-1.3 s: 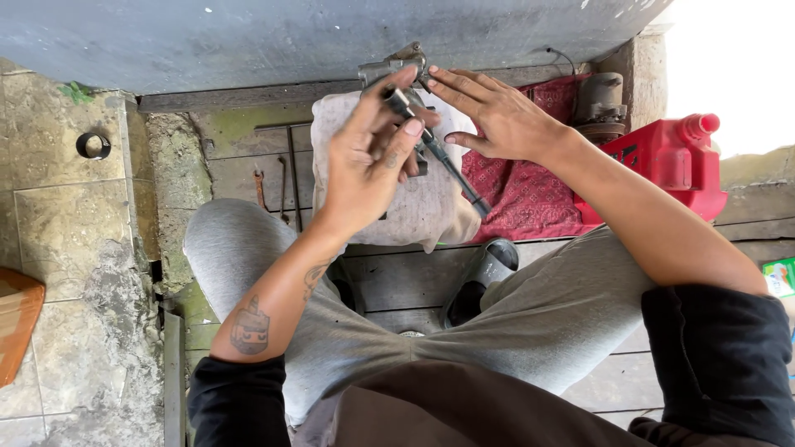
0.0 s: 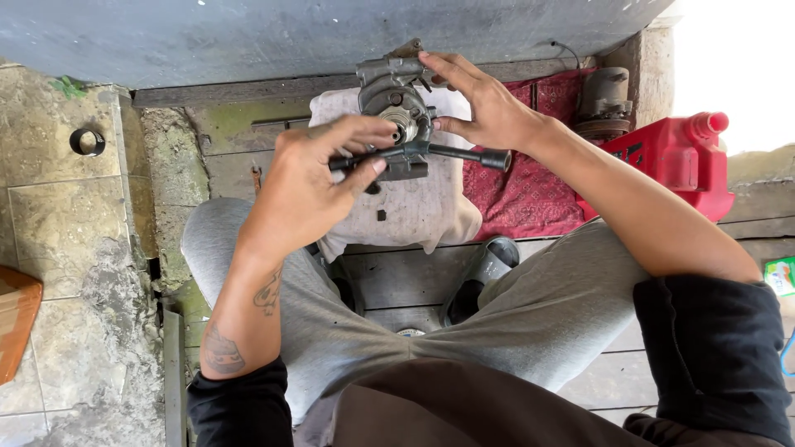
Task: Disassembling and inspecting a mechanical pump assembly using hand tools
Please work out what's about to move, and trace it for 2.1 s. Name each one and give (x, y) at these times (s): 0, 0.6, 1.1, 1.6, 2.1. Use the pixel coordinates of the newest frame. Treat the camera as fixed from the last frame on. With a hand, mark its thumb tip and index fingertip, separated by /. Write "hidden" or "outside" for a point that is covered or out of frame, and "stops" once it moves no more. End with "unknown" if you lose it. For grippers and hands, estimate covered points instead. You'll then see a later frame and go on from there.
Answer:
black Y-shaped socket wrench: (417, 150) (430, 154) (427, 145) (426, 146) (448, 160)
left hand: (378, 169)/(392, 126) (438, 135)/(428, 71) (408, 182)/(440, 121) (370, 167)/(411, 147) (445, 126)/(431, 53)

